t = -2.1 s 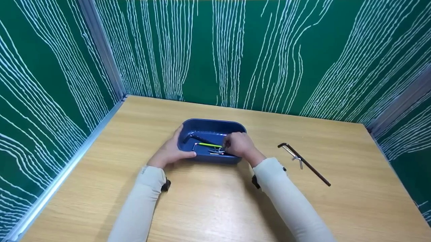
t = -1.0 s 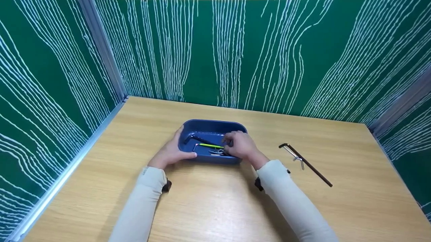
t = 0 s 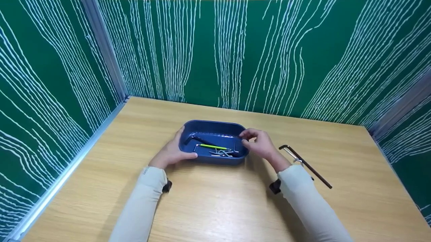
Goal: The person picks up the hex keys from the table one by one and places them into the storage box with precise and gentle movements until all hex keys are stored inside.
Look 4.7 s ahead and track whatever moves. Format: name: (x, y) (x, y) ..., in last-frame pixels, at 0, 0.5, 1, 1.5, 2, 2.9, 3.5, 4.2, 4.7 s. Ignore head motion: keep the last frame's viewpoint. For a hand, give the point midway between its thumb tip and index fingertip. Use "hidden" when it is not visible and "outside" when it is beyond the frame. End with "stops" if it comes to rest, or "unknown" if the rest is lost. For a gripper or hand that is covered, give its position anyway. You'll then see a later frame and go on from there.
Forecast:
long silver hex key: (291, 154) (291, 154) (291, 154) (291, 154) (291, 154) (288, 153) (287, 154) (279, 148) (274, 145)
right hand: (250, 137) (265, 140) (278, 146) (291, 150) (297, 152) (298, 153) (298, 154) (290, 149) (285, 146)

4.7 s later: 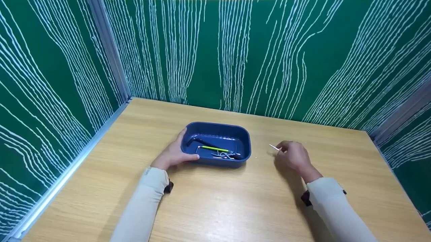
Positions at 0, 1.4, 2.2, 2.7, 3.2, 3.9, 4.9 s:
long silver hex key: (275, 148) (255, 140) (235, 140) (230, 143) (229, 145) (230, 150) (228, 151)
right hand: (287, 149) (267, 141) (247, 141) (242, 143) (241, 145) (240, 148) (241, 149)

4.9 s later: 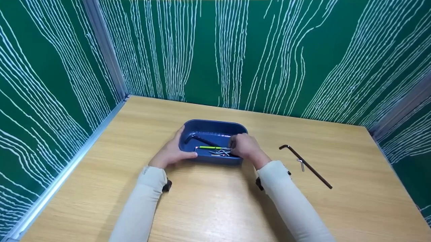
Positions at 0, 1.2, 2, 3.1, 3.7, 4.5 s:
right hand: (239, 146) (242, 137) (263, 129) (286, 139) (300, 148) (306, 160)

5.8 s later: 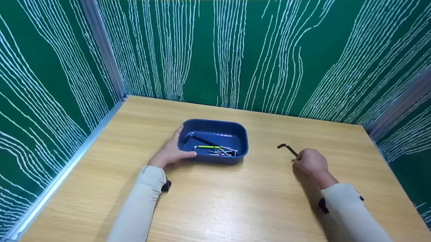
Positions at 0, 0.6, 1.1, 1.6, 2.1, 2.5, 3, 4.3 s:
small silver hex key: (294, 160) (294, 159) (292, 155) (287, 150) (281, 148) (275, 146) (268, 145) (240, 143)
right hand: (304, 161) (303, 159) (300, 155) (296, 150) (292, 148) (286, 146) (278, 145) (250, 142)

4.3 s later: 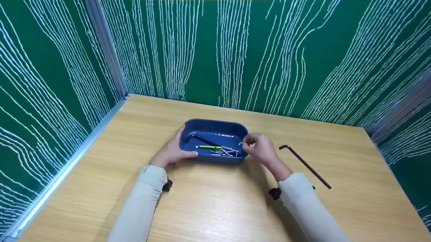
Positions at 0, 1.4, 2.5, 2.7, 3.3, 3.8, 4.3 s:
small silver hex key: (242, 143) (224, 149) hidden hidden hidden hidden hidden
right hand: (252, 143) (234, 148) (233, 147) (233, 146) (237, 135) (252, 133) (268, 134)

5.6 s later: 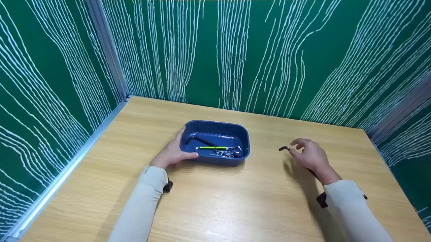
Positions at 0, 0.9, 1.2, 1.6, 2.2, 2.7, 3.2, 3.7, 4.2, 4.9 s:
large dark brown hex key: (288, 149) (288, 149) (301, 160) (301, 160) (301, 159) (298, 155) (292, 149) (283, 144) (271, 137) (256, 132)
right hand: (298, 146) (308, 157) (308, 160) (310, 161) (310, 160) (307, 156) (301, 150) (292, 144) (280, 137) (264, 133)

